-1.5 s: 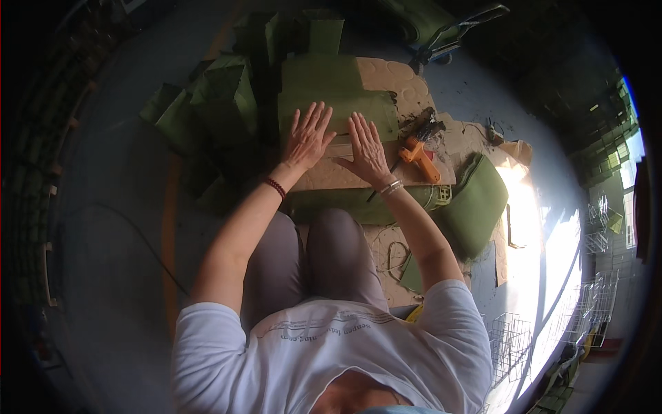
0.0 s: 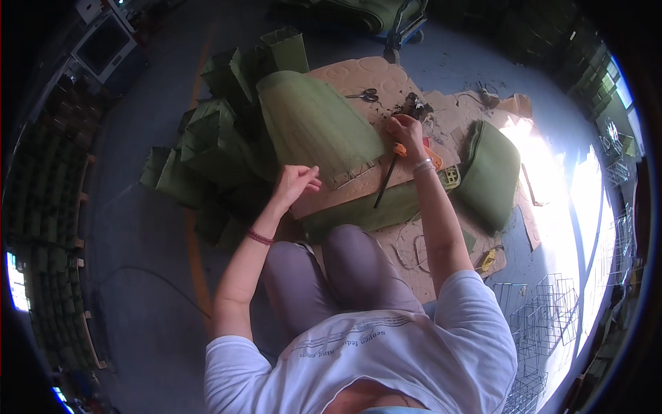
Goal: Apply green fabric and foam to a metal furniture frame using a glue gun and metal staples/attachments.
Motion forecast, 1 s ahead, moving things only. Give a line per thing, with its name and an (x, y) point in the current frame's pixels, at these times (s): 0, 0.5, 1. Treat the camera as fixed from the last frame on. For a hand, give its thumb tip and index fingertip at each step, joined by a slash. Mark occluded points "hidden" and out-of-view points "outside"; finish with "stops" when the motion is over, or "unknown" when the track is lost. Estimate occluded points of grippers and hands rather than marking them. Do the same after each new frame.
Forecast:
green fabric-covered frame: (317, 126) (309, 131) (318, 143)
left hand: (312, 166)/(314, 178) (284, 112)/(280, 106) (277, 166)/(275, 159)
right hand: (388, 122)/(385, 127) (347, 153)/(341, 161) (373, 98)/(366, 102)

